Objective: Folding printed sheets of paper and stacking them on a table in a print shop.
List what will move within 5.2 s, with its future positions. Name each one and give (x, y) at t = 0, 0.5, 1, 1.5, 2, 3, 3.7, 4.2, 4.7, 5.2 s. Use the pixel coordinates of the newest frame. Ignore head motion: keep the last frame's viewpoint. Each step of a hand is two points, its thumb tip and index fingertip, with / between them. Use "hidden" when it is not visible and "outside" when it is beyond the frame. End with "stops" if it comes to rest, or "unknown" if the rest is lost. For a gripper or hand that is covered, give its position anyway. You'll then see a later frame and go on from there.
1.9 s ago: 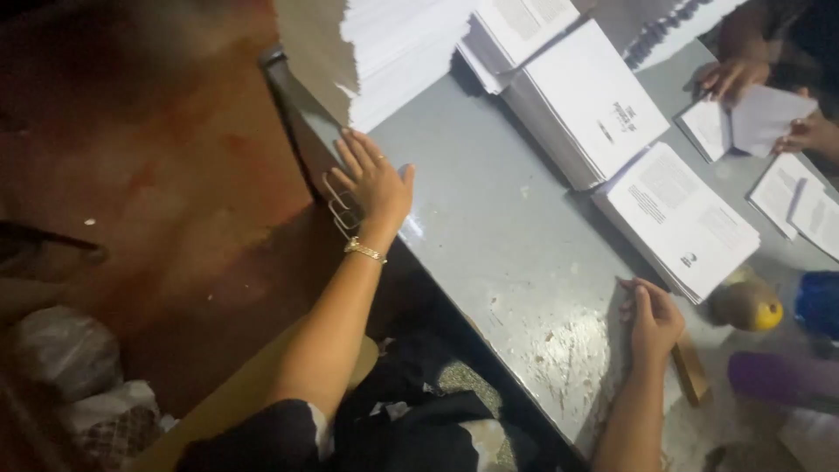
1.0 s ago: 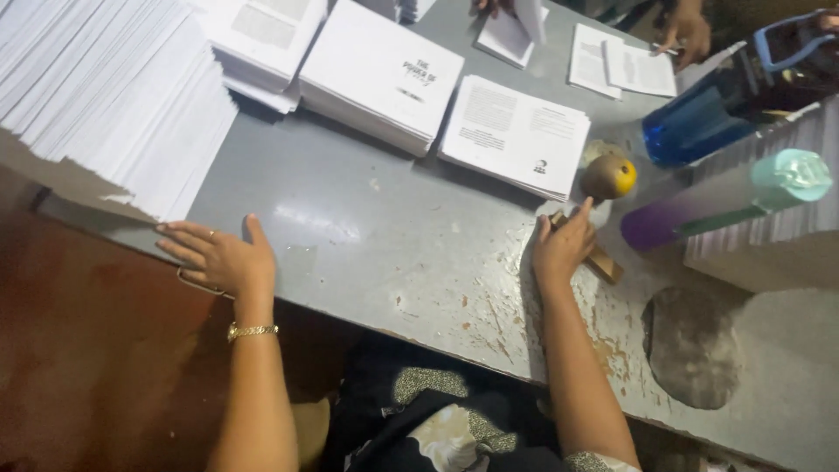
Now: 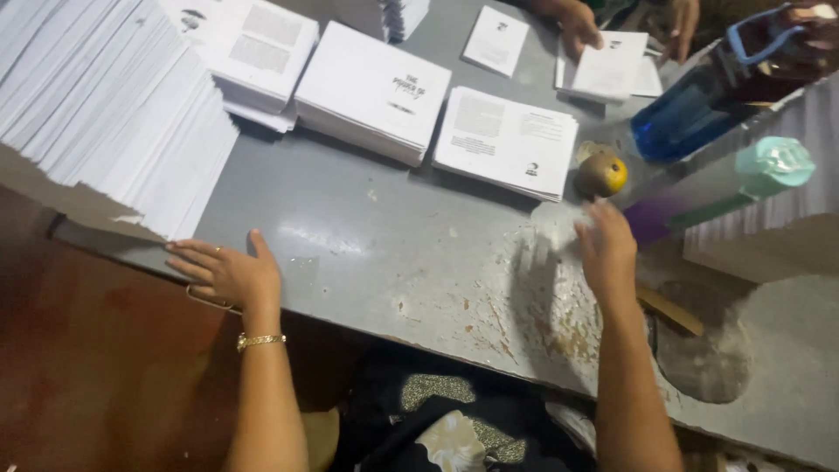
stack of printed sheets with portrait illustration: (506, 143) (502, 143) (493, 174) (454, 293) (464, 322) (501, 277) (508, 275) (510, 269) (475, 300) (476, 313)
left hand: (256, 237)/(179, 244) (252, 237)/(176, 250) (250, 233)/(174, 246) (292, 218)/(244, 202) (447, 308)/(418, 290) (458, 310)/(433, 222) (489, 311)/(456, 253) (486, 309)/(444, 243) (462, 298)/(436, 286) (458, 293)/(434, 291)
right hand: (578, 224)/(586, 208) (500, 105)/(520, 114) (495, 133)/(517, 142) (430, 256)/(436, 238) (518, 328)/(513, 370) (502, 320)/(508, 299) (479, 328)/(516, 248) (559, 312)/(577, 255) (517, 288)/(512, 283) (520, 299)/(501, 302)

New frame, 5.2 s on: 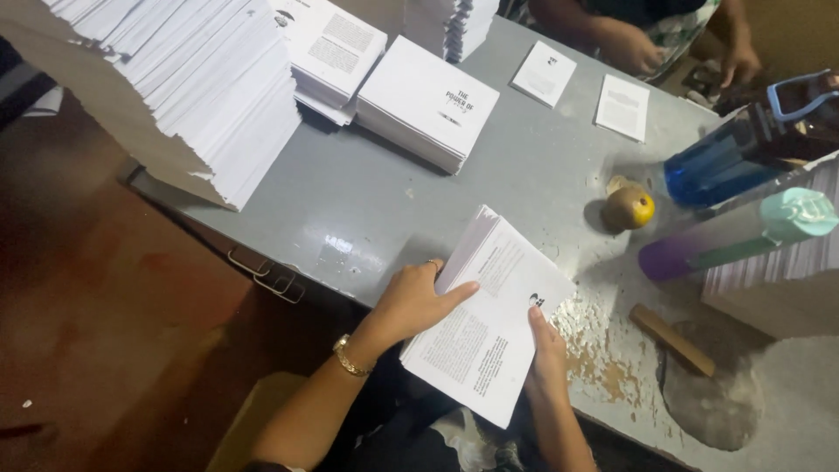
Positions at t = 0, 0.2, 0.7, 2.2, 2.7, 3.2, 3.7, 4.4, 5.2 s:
stack of printed sheets with portrait illustration: (488, 316) (491, 315) (429, 260) (344, 226) (389, 260) (388, 241) (375, 224) (365, 208) (370, 210)
left hand: (476, 287)/(453, 285) (471, 312)/(461, 282) (398, 244)/(397, 235) (338, 272)/(290, 278) (426, 311)/(373, 304) (421, 265)/(393, 265) (421, 242)/(400, 239) (388, 225)/(380, 215) (337, 230)/(282, 222)
right hand: (531, 312)/(513, 313) (531, 312)/(508, 315) (518, 302)/(516, 275) (478, 314)/(482, 287) (481, 313)/(487, 285) (481, 314)/(482, 288) (479, 314)/(476, 294) stops

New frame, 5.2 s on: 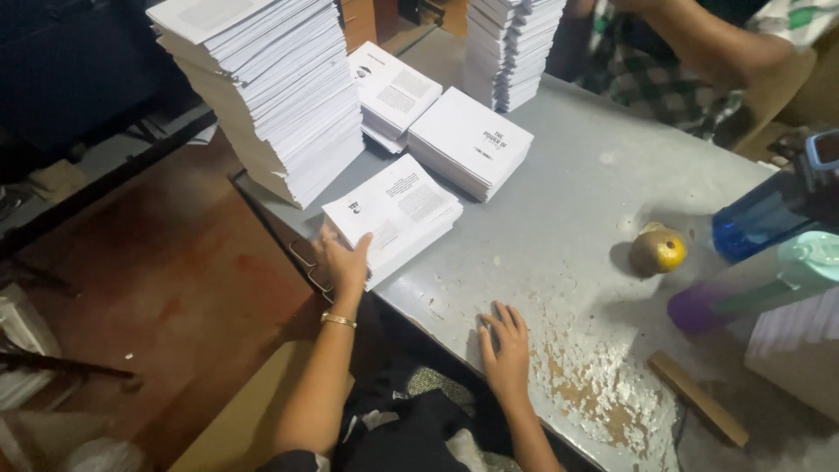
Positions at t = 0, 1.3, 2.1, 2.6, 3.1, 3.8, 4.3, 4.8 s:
thin set of printed sheets: hidden (478, 292) (478, 293) (482, 296) (477, 297) (477, 296) (494, 333) (527, 359)
left hand: (369, 236)/(327, 224) (440, 324)/(450, 314) (426, 300)/(412, 278) (444, 314)/(438, 284) (377, 271)/(390, 254) (352, 257)/(393, 251) (427, 334)/(418, 346) (463, 353)/(468, 341)
right hand: (482, 328)/(481, 313) (545, 329)/(559, 315) (506, 338)/(532, 314) (509, 335)/(535, 313) (516, 334)/(528, 312) (501, 336)/(520, 313) (505, 379)/(518, 357) (533, 395)/(552, 368)

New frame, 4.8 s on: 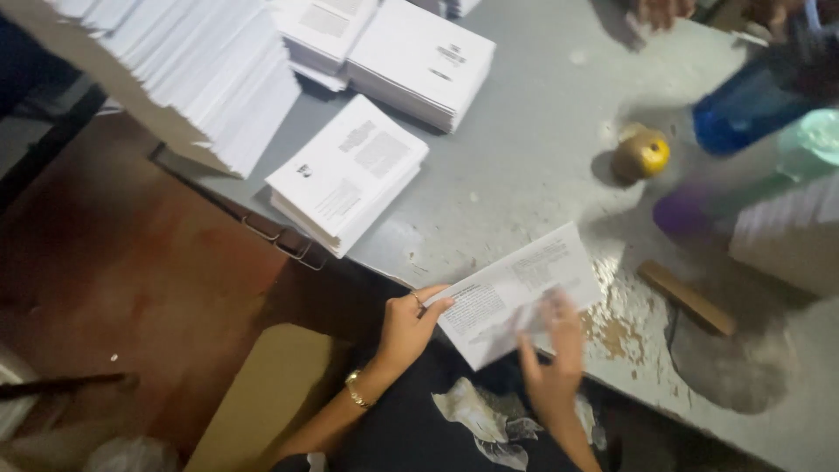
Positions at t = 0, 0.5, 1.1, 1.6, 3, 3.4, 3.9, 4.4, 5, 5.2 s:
stack of printed sheets with portrait illustration: (347, 172) (347, 172) (347, 172) (347, 172) (347, 172) (347, 172) (347, 172) (347, 172) (323, 190) (320, 207)
thin set of printed sheets: (516, 295) (535, 345) (531, 303) (534, 304) hidden hidden hidden hidden hidden hidden
left hand: (449, 301)/(452, 286) (464, 327)/(473, 310) (489, 352)/(487, 302) (487, 363)/(492, 312) (354, 221)/(359, 194) (312, 211)/(322, 200) (326, 231)/(348, 197) (285, 245)/(276, 240) (276, 256)/(323, 250) (276, 257)/(279, 236)
right hand: (526, 330)/(544, 301) (611, 347)/(633, 330) (520, 387)/(536, 329) (522, 391)/(536, 330) (503, 347)/(506, 316) (504, 348)/(508, 316) (502, 345)/(506, 317) (407, 228)/(402, 192) (367, 249)/(388, 208) (342, 297)/(342, 252)

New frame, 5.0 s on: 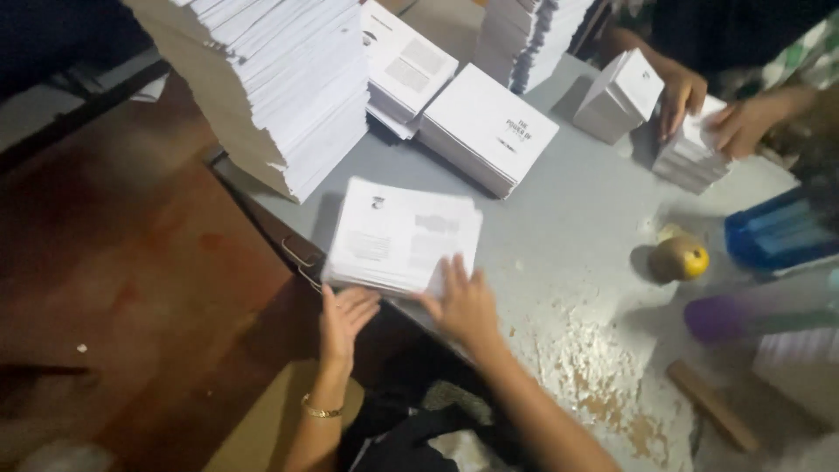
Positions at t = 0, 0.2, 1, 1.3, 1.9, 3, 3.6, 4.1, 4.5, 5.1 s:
stack of printed sheets with portrait illustration: (404, 239) (402, 252) (403, 215) (404, 209) (387, 206) stops
thin set of printed sheets: hidden hidden hidden hidden (464, 224) (539, 348) (570, 358) (549, 343) (547, 347) (530, 370)
left hand: (322, 287)/(364, 287) (325, 289)/(326, 266) (335, 251)/(339, 205) (382, 237)/(349, 210) (432, 271)/(441, 266) (527, 323)/(532, 276) (575, 388)/(593, 358) (570, 368)/(579, 350) (547, 367)/(548, 352) (494, 379)/(495, 357)
right hand: (416, 297)/(441, 260) (390, 344)/(395, 297) (409, 334)/(430, 274) (425, 308)/(447, 260) (513, 321)/(521, 294) (540, 417)/(562, 402) (602, 414)/(605, 408) (575, 407)/(574, 376) (567, 400)/(579, 375) (565, 413)/(566, 393)

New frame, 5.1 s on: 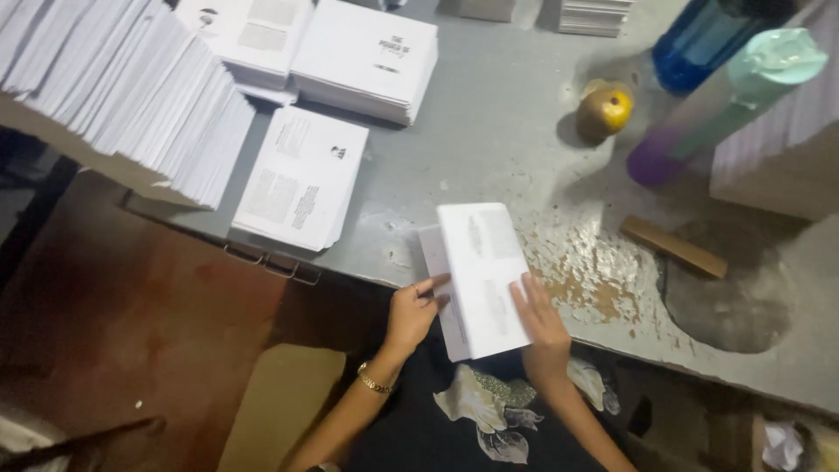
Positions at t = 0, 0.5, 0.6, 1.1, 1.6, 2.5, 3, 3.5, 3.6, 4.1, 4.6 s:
thin set of printed sheets: (477, 281) (468, 286) (468, 281) (478, 287) (477, 308) (481, 296) (493, 263) (497, 273) (497, 283) (500, 295) (494, 249)
left hand: (447, 301)/(444, 281) (443, 289)/(433, 281) (437, 294)/(436, 283) (447, 303)/(436, 289) (436, 317)/(434, 300) (434, 306)/(428, 297) (469, 264)/(457, 254) (466, 271)/(456, 261) (467, 275)/(460, 264) (462, 285)/(457, 274) (465, 248)/(449, 231)
right hand: (520, 307)/(512, 289) (476, 360)/(477, 310) (499, 346)/(508, 296) (520, 307)/(533, 293) (543, 332)/(544, 335) (544, 316)/(545, 307) (542, 267)/(544, 263) (540, 288)/(549, 281) (541, 303)/(550, 296) (547, 323)/(554, 319) (535, 259)/(542, 253)

